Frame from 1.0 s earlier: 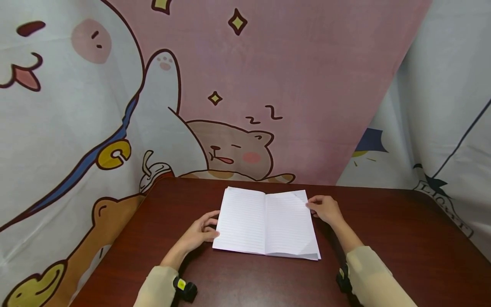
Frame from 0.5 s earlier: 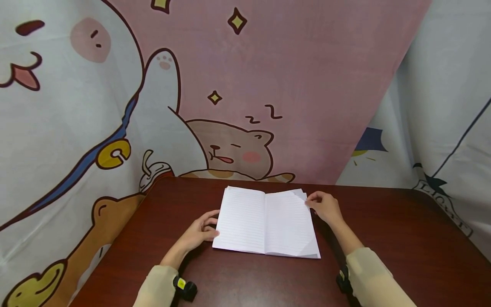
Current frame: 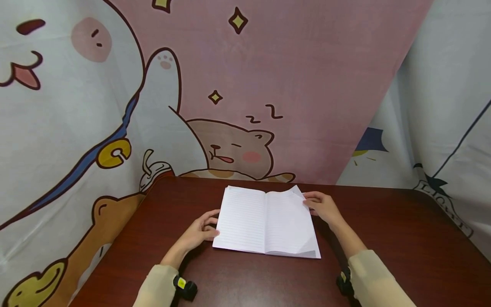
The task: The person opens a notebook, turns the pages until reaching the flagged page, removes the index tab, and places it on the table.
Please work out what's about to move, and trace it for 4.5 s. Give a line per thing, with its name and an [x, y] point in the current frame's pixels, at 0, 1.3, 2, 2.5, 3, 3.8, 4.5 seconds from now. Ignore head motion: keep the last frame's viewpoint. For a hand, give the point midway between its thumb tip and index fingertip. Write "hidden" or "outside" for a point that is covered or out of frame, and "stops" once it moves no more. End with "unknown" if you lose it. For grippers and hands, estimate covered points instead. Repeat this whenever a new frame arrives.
right hand: [309, 199] [292, 209] [276, 216] [266, 218] [257, 224] [274, 210] [315, 198]

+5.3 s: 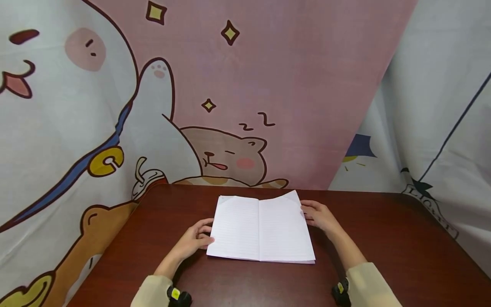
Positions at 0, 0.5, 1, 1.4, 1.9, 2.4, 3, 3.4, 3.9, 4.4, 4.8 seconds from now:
right hand: [306, 205] [303, 198] [284, 206] [274, 213] [273, 221] [265, 221] [255, 222] [250, 222] [246, 223] [254, 215] [270, 204]

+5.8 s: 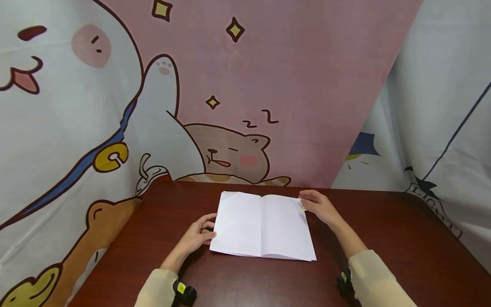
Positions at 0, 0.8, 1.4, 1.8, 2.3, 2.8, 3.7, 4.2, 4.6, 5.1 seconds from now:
right hand: [305, 198] [307, 206] [298, 209] [288, 208] [288, 200] [293, 195] [277, 190] [265, 208] [258, 219] [269, 216]

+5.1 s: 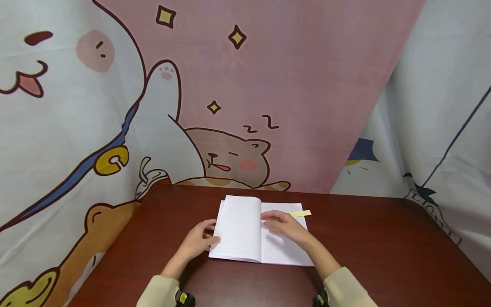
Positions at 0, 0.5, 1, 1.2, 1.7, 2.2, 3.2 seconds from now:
left hand: [223, 231] [244, 222] [272, 237] [270, 240] [268, 240] unknown
right hand: [269, 220] [288, 210] [308, 200] [308, 204] [303, 212] [304, 213] unknown

